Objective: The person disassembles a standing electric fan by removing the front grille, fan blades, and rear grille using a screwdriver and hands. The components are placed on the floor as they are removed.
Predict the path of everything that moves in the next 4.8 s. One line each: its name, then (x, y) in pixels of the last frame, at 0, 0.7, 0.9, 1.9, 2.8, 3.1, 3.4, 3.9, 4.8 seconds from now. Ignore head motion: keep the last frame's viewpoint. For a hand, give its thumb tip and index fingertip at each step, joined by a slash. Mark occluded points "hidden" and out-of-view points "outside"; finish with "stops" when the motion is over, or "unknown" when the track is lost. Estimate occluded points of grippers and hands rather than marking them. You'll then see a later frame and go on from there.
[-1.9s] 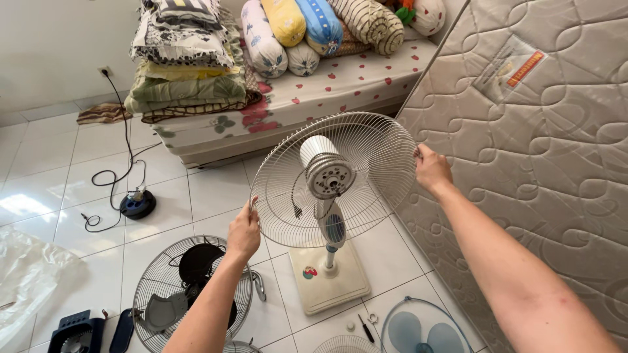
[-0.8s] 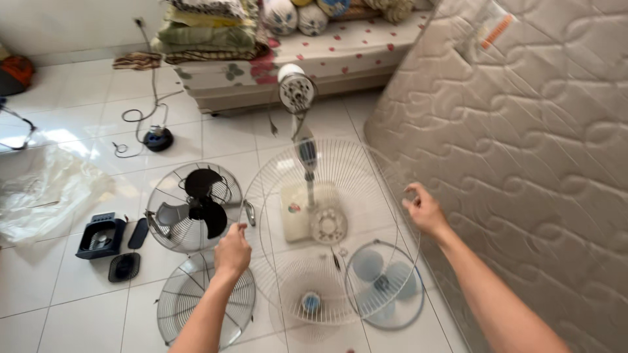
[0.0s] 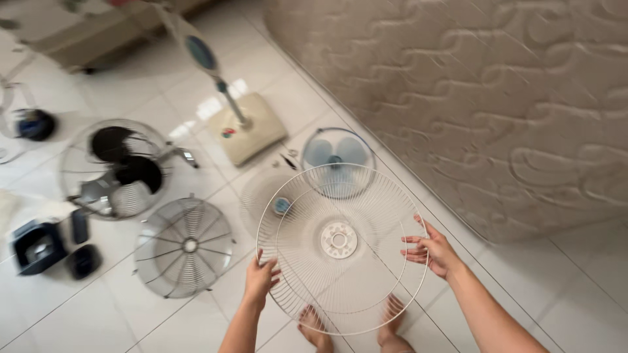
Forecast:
white wire rear fan grille: (339, 243) (371, 232) (367, 231) (360, 229) (360, 229) hidden hidden hidden hidden
grey fan power cord with plug: (132, 5) (132, 5) (132, 5) (132, 5) (132, 5) (132, 5) (132, 5) (132, 5) outside
left hand: (273, 260)/(261, 250) (332, 277)/(322, 273) (330, 283)/(322, 274) (314, 254)/(307, 245) (173, 254)/(145, 226) (116, 212)/(90, 185) (83, 162)/(57, 140) (58, 113)/(39, 96) (90, 144)/(81, 133)
right hand: (420, 247)/(417, 218) (411, 268)/(411, 257) (402, 267)/(403, 255) (387, 247)/(399, 236) (294, 187)/(291, 160) (258, 163)/(257, 137) (221, 118)/(220, 104) (136, 29)/(140, 22) outside

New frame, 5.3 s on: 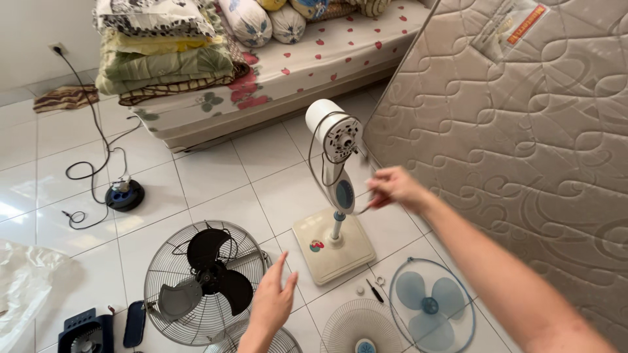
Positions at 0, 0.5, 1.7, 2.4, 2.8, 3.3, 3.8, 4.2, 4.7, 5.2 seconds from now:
grey fan power cord with plug: (329, 181) (351, 148) (292, 283) (311, 219) (300, 196) (285, 206) (285, 212) stops
left hand: (294, 276)/(283, 256) (319, 291)/(308, 267) (325, 320)/(321, 304) outside/(270, 341) outside/(279, 351) (318, 343)/(313, 334) (322, 338)/(316, 330) (294, 334)/(285, 319) (289, 302)/(271, 281) outside/(300, 328)
right hand: (371, 182)/(373, 190) (462, 26)/(444, 45) (330, 310)/(318, 334) (299, 246)/(300, 252) (280, 199)/(278, 204) (292, 227)/(293, 230) (290, 230)/(288, 222) (306, 244)/(301, 244) (338, 260)/(333, 241) (397, 297)/(398, 261)

